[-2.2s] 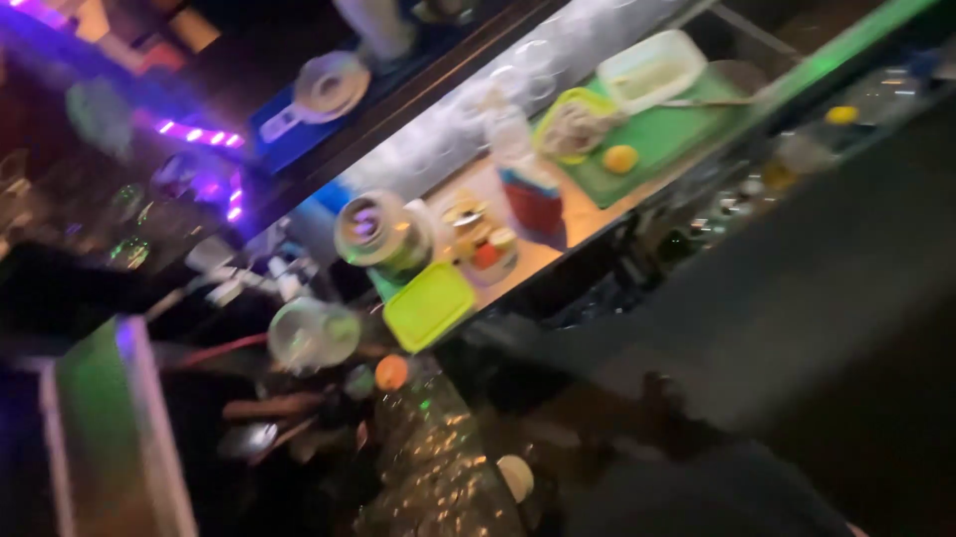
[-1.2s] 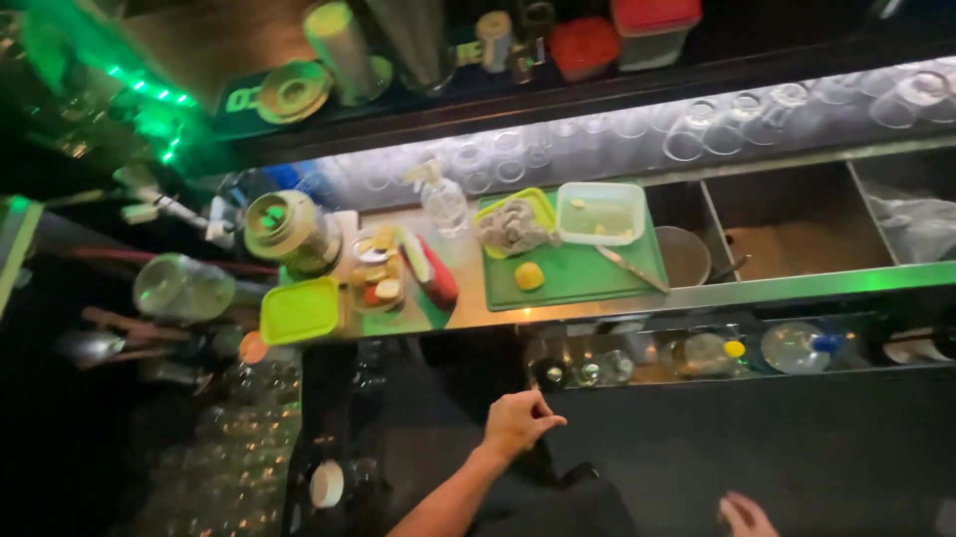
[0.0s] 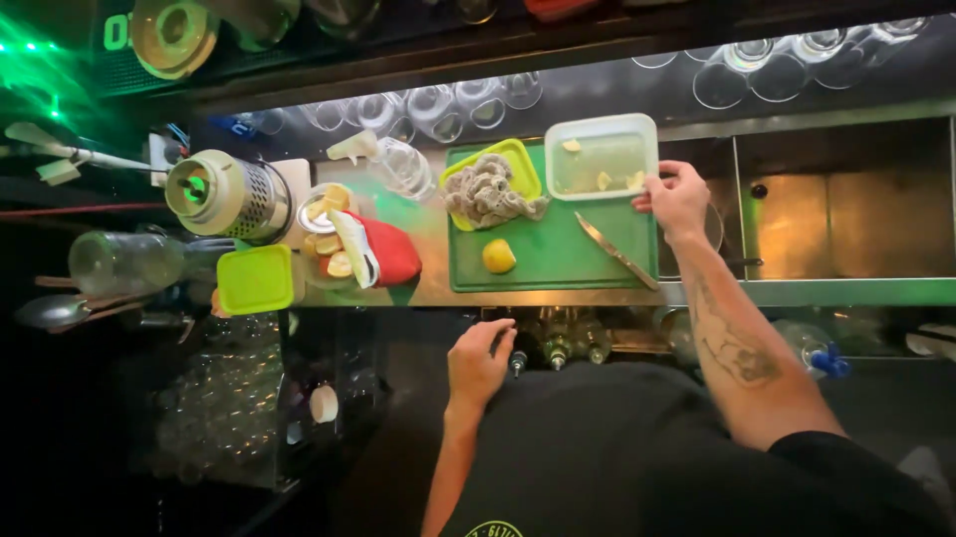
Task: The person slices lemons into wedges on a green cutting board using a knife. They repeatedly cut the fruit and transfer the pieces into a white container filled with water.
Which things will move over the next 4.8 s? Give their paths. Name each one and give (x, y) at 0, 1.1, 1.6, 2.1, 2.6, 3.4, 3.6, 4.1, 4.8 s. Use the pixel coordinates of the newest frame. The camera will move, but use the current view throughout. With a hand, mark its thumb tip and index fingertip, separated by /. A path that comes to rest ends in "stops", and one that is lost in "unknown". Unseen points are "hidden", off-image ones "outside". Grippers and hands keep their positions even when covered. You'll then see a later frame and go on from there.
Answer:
yellow lemon half: (499, 257) (578, 248) stops
left hand: (513, 328)/(513, 321) (590, 266)/(580, 239) (589, 264)/(586, 238) stops
right hand: (651, 182)/(660, 170) (634, 289)/(624, 265) (634, 293)/(619, 266) (628, 286)/(611, 254) (619, 278)/(602, 245) (641, 297)/(627, 269) (629, 297)/(617, 264) (617, 281)/(602, 252) (634, 293)/(619, 271)

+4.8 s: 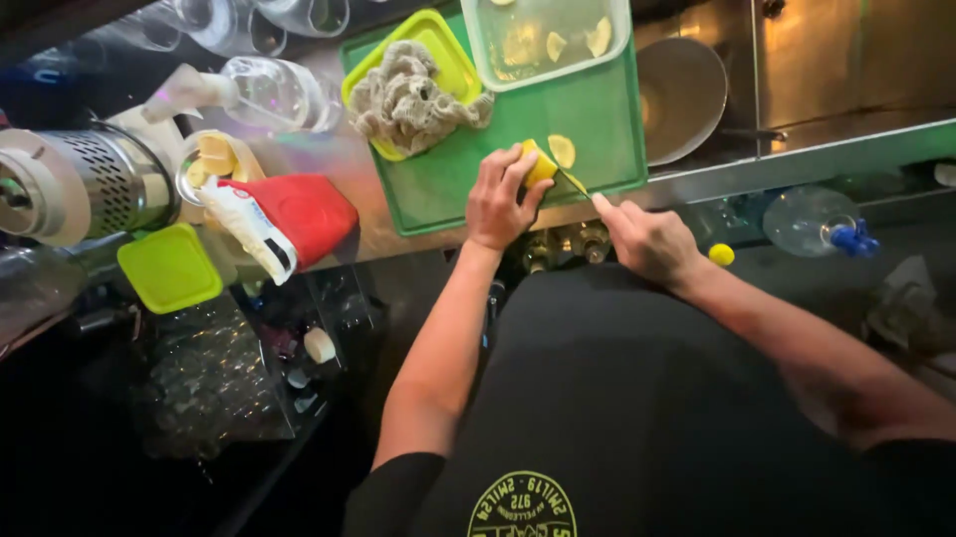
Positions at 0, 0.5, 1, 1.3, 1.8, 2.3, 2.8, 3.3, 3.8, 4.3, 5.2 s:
small kitchen knife: (583, 189) (574, 184) (561, 173) (582, 199) (565, 191) (546, 168) (562, 186) (557, 190) (554, 184) (573, 207) (570, 206)
left hand: (552, 183)/(534, 155) (549, 185)/(533, 157) (550, 186)/(532, 159) (546, 184)/(529, 158) (540, 185)/(528, 159) (540, 185)/(525, 158) (536, 189)/(521, 160) (535, 188)/(521, 163) stops
right hand: (612, 218)/(591, 194) (600, 213)/(577, 189) (588, 204)/(560, 175) (614, 227)/(587, 201) (589, 216)/(580, 208) (571, 197)/(560, 195) (578, 209)/(576, 208) (577, 215)/(566, 204) (574, 210)/(559, 199) (596, 227)/(586, 223) (587, 233)/(586, 229)

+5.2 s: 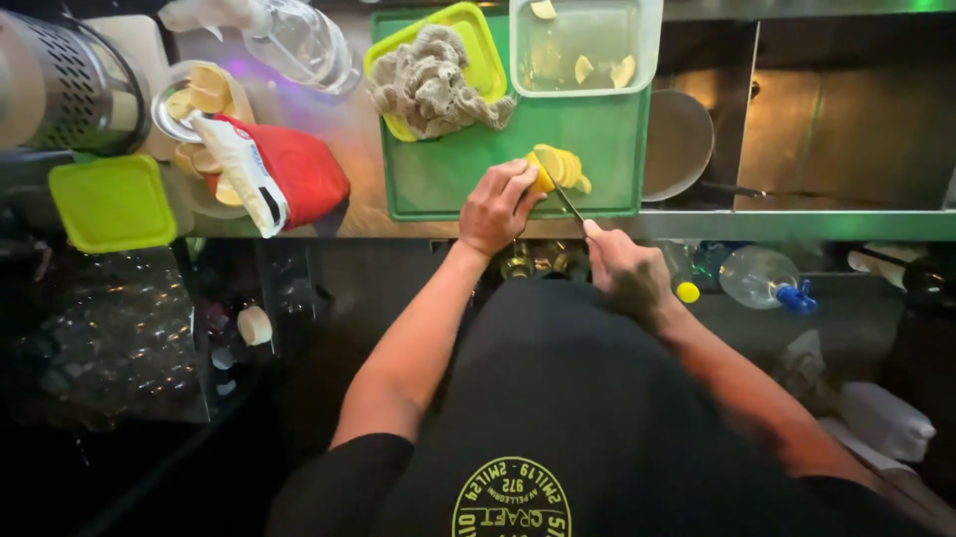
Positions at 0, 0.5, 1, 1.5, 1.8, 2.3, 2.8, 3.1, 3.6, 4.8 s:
small kitchen knife: (577, 213) (555, 181) (562, 195) (571, 212) (561, 206) (553, 193) (558, 209) (548, 188) (548, 196) (568, 224)
right hand: (588, 242)/(588, 238) (566, 207)/(555, 192) (569, 213)/(556, 194) (587, 248)/(582, 230) (575, 232)/(566, 217) (564, 214)/(553, 203) (563, 226)/(564, 231) (561, 213)/(558, 207) (560, 220)/(552, 210) (584, 250)/(576, 238)

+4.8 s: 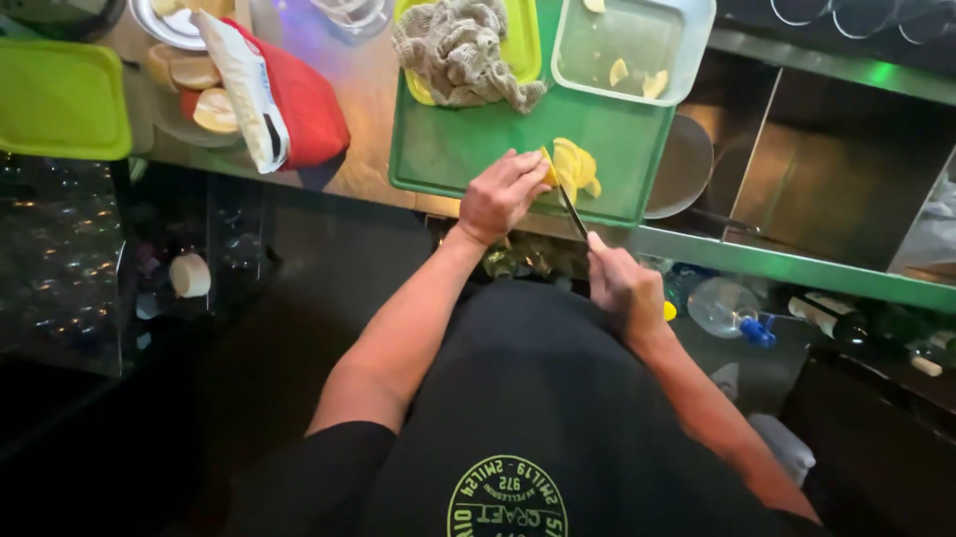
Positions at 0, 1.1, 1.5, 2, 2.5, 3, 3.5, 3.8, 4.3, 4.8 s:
small kitchen knife: (580, 224) (555, 168) (565, 191) (574, 231) (566, 201) (562, 184) (567, 213) (585, 225) (568, 203) (565, 187)
right hand: (591, 252)/(585, 239) (568, 203)/(557, 184) (567, 212)/(559, 202) (598, 266)/(588, 255) (578, 234)/(575, 216) (572, 214)/(569, 207) (576, 236)/(572, 232) (601, 257)/(599, 246) (581, 233)/(577, 218) (576, 215)/(573, 205)

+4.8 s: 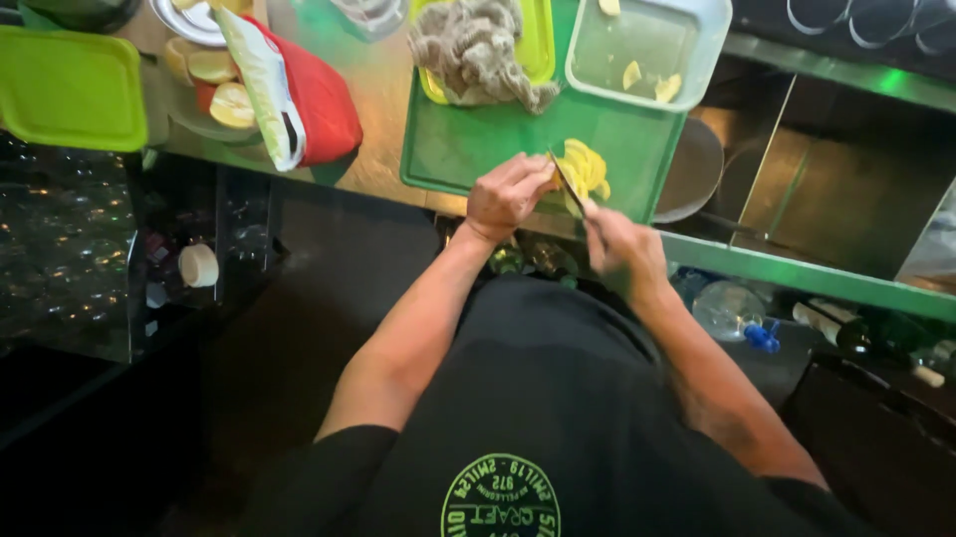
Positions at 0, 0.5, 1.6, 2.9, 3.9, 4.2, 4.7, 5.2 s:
small kitchen knife: (575, 194) (566, 185) (583, 222) (683, 213) (651, 193) (652, 180) (676, 162) (616, 176)
left hand: (561, 182)/(556, 173) (558, 185)/(553, 176) (549, 189)/(545, 162) (387, 216)/(374, 207) (589, 195)/(607, 130) (557, 188)/(603, 133) (551, 183)/(590, 150) (570, 185)/(557, 131)
right hand: (586, 222)/(583, 212) (575, 218)/(574, 212) (593, 255)/(594, 241) (706, 238)/(704, 225) (676, 212)/(673, 197) (681, 198)/(679, 186) (700, 185)/(697, 173) (623, 215)/(628, 192)

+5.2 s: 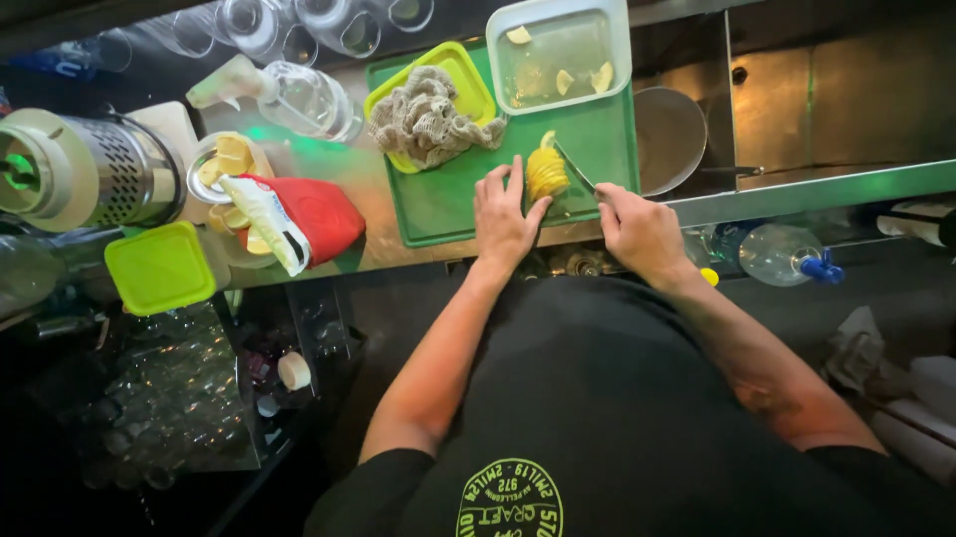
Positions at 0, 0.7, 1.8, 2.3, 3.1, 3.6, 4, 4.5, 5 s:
small kitchen knife: (581, 176) (633, 211) (591, 197) (588, 200) (660, 200) (639, 219) (567, 224) (560, 212) (559, 217)
yellow lemon half: (545, 170) (561, 156) (527, 61) stops
small lemon piece: (258, 240) (258, 240) (258, 240) (260, 251) (503, 215) (539, 193) (532, 206) stops
grey knitted dishcloth: (429, 118) (429, 118) (410, 166) (416, 177) stops
left hand: (548, 199)/(515, 159) (564, 177)/(546, 140) (415, 221)/(418, 201) (292, 256)/(245, 250) (518, 237)/(525, 198) (544, 218)/(532, 189) stops
right hand: (602, 208)/(598, 186) (647, 245)/(647, 225) (620, 226)/(614, 204) (609, 224)/(601, 202) (674, 225)/(673, 202) (648, 256)/(641, 234) (594, 250)/(582, 231) (580, 233)/(561, 210) (584, 240)/(565, 220)

